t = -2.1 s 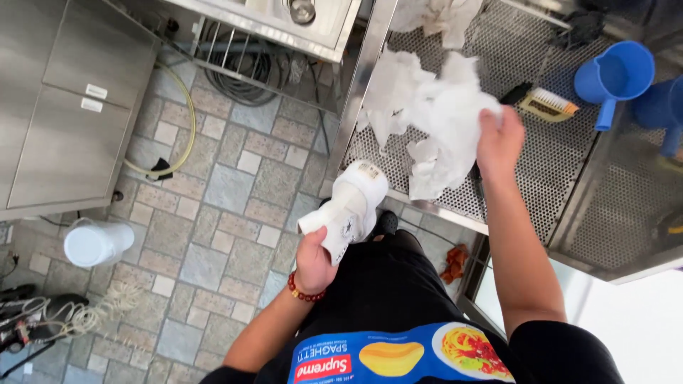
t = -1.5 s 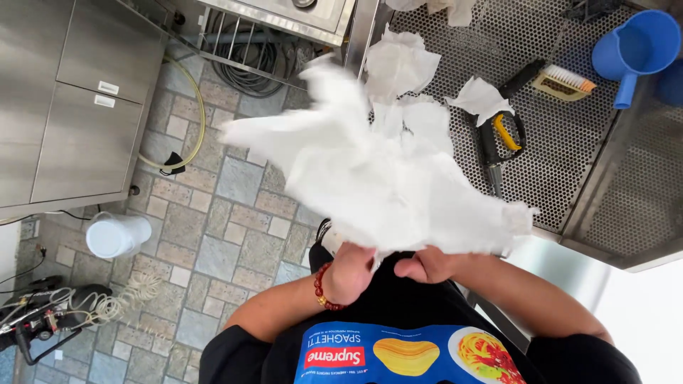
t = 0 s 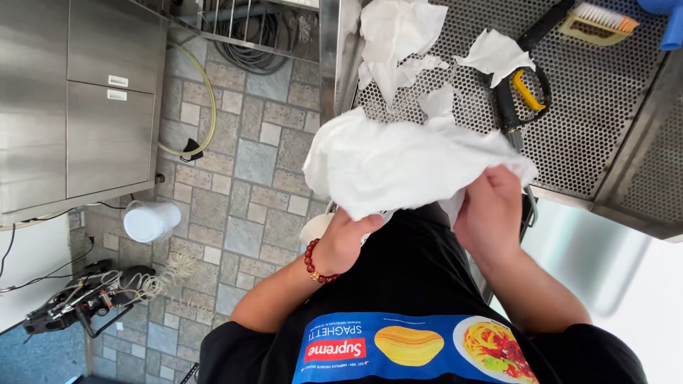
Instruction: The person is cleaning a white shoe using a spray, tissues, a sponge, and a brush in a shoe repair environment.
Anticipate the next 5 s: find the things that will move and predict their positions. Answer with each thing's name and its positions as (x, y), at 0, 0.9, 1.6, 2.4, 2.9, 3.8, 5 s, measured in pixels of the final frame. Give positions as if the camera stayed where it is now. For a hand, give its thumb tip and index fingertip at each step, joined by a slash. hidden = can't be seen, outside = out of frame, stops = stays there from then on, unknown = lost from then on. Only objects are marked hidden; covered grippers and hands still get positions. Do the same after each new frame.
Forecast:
white high-top sneaker: (320, 227) (366, 191) (359, 181) (314, 237) (307, 247) (345, 202) (337, 243)
large white tissue sheet: (406, 165) (488, 122) (481, 158) (388, 186) (384, 195) (449, 214) (423, 278)
left hand: (373, 221)/(391, 188) (340, 221)/(358, 184) (337, 214)/(352, 176) (369, 271)/(390, 210) (370, 280)/(383, 206) (342, 262)/(352, 205) (342, 334)/(367, 268)
right hand: (460, 175)/(451, 179) (544, 131)/(513, 104) (491, 184)/(482, 167) (385, 233)/(384, 197) (387, 232)/(382, 201) (456, 205)/(468, 186) (403, 269)/(406, 257)

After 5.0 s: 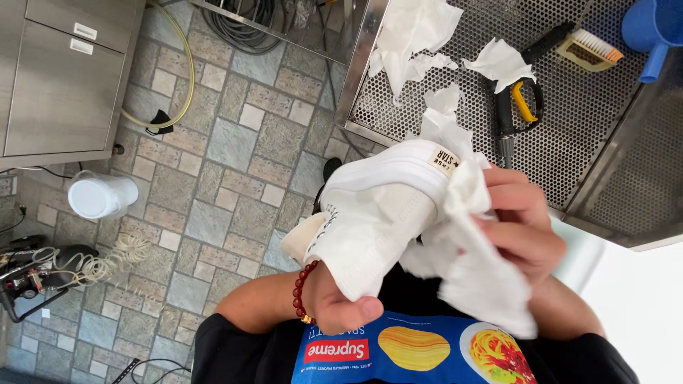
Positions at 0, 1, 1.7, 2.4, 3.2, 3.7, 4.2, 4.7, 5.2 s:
white high-top sneaker: (374, 213) (380, 226) (378, 204) (377, 197) (387, 192) (386, 203) (382, 218) (395, 226) (371, 217)
large white tissue sheet: (470, 251) (479, 198) (453, 198) (439, 207) (504, 234) (504, 282) (443, 248) (482, 254) (505, 255)
left hand: (373, 307)/(404, 241) (386, 328)/(417, 260) (389, 285)/(414, 215) (374, 268)/(396, 205) (351, 244)/(378, 196) (368, 269)/(393, 216) (380, 306)/(407, 273) (370, 307)/(406, 261) (340, 293)/(379, 248)
right hand: (445, 243)/(456, 228) (426, 239)/(430, 236) (430, 222)/(417, 214) (424, 228)/(421, 206) (495, 219)/(506, 192) (487, 271)/(503, 242) (452, 248)/(440, 238) (455, 260)/(462, 251) (483, 265)/(495, 255)

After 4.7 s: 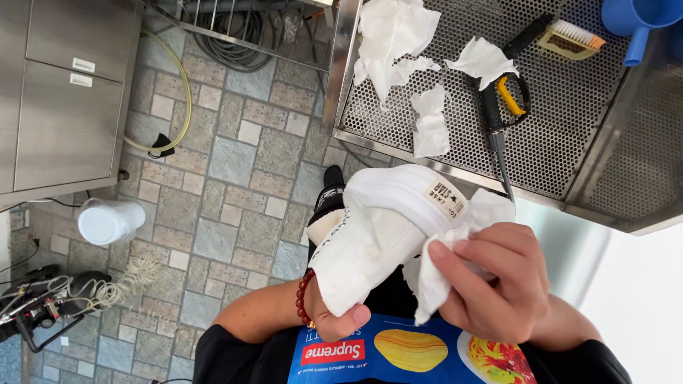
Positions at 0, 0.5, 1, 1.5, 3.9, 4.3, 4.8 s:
white high-top sneaker: (379, 229) (358, 222) (347, 224) (289, 261) (8, 169) outside outside
large white tissue sheet: (448, 251) (474, 250) (491, 108) (392, 121) hidden hidden hidden
left hand: (361, 312)/(392, 263) (332, 300)/(367, 252) (318, 285)/(329, 214) (272, 314)/(270, 259) (24, 213)/(32, 196) outside outside
right hand: (436, 258)/(437, 249) (465, 261)/(472, 250) (484, 122)/(501, 103) (318, 263)/(280, 190) outside outside outside

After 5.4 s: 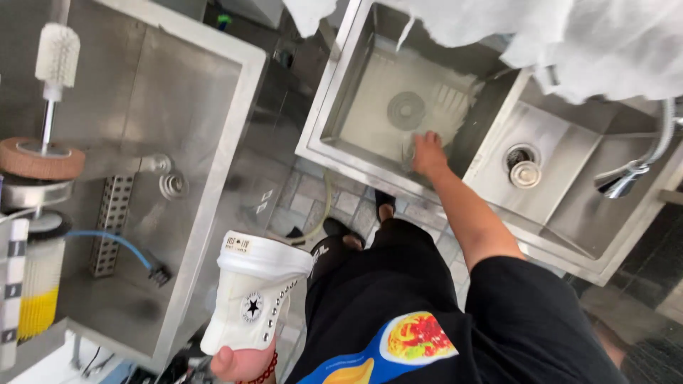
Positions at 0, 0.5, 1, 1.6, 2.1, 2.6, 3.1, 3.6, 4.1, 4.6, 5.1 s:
white high-top sneaker: (254, 290) (255, 288) (270, 269) (318, 244) (376, 248) (390, 274) (448, 289) (535, 284) (550, 297) (502, 302) (539, 309)
white sponge block: (412, 150) (438, 144) (538, 154) (559, 155) (547, 178) (563, 226) (595, 240) outside (679, 337) outside outside
left hand: (222, 347)/(236, 292) (222, 346)/(233, 287) (234, 318)/(249, 258) (298, 300)/(303, 249) (358, 314)/(363, 245) (366, 345)/(394, 306) (416, 356)/(444, 319) (535, 356)/(554, 317) (564, 371)/(577, 331) (522, 382)/(533, 352) (538, 383)/(547, 332)
right hand: (415, 160)/(414, 139) (437, 139)/(434, 122) (551, 138)/(538, 138) (573, 139)/(559, 135) (555, 173)/(559, 156) (590, 218)/(567, 201) (595, 240)/(599, 235) outside (653, 326)/outside (669, 343)/outside (676, 351)/outside

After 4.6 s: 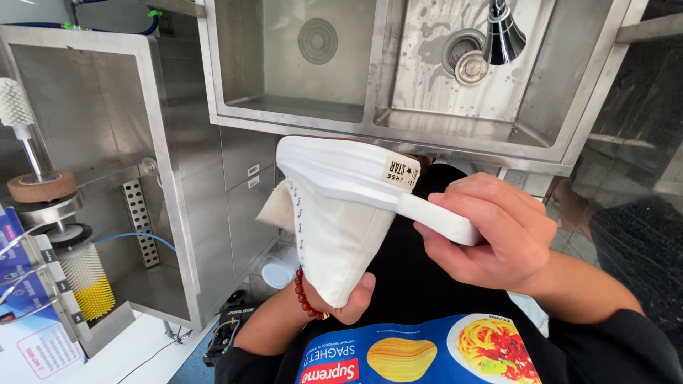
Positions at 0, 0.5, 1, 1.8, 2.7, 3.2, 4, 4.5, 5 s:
white high-top sneaker: (339, 211) (355, 209) (348, 214) (335, 216) (318, 221) (329, 219) stops
white sponge block: (438, 219) (438, 227) (445, 235) (432, 229) (420, 238) (408, 246) (397, 249) (399, 254) (410, 228)
left hand: (365, 286)/(375, 255) (355, 282)/(363, 231) (357, 286)/(369, 241) (370, 279)/(373, 276) (347, 292)/(358, 280) (326, 289)/(330, 235) (324, 302)/(325, 228) (295, 287)/(325, 222) (361, 291)/(367, 281)
right hand: (420, 211)/(441, 194) (421, 218)/(444, 200) (424, 228)/(437, 211) (421, 230)/(423, 208) (403, 227)/(419, 216) (391, 235)/(406, 221) (380, 236)/(401, 220) (389, 245)/(402, 226) (391, 224)/(402, 205)

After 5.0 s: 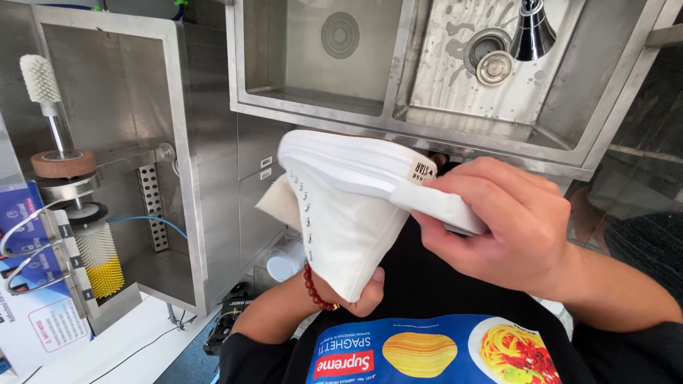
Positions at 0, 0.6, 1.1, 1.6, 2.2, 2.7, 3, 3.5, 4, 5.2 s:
white high-top sneaker: (347, 205) (341, 204) (352, 215) (352, 215) (347, 217) (342, 206) (343, 207) (338, 205) (345, 200) (355, 192)
white sponge block: (438, 207) (436, 221) (478, 259) (475, 281) (479, 250) (471, 231) (460, 218) (460, 225) (447, 234) (446, 241)
left hand: (375, 277)/(382, 268) (363, 281)/(378, 251) (338, 287)/(349, 220) (338, 295)/(346, 234) (341, 293)/(342, 224) (327, 271)/(326, 205) (338, 276)/(336, 209) (336, 272)/(329, 199) (353, 261)/(356, 210) (328, 252)/(344, 195)
right hand: (417, 204)/(432, 182) (419, 217)/(429, 201) (451, 245)/(481, 230) (457, 271)/(482, 254) (455, 245)/(478, 229) (450, 228)/(470, 212) (437, 219)/(457, 200) (438, 225)/(451, 207) (429, 236)/(444, 216) (425, 228)/(448, 213)

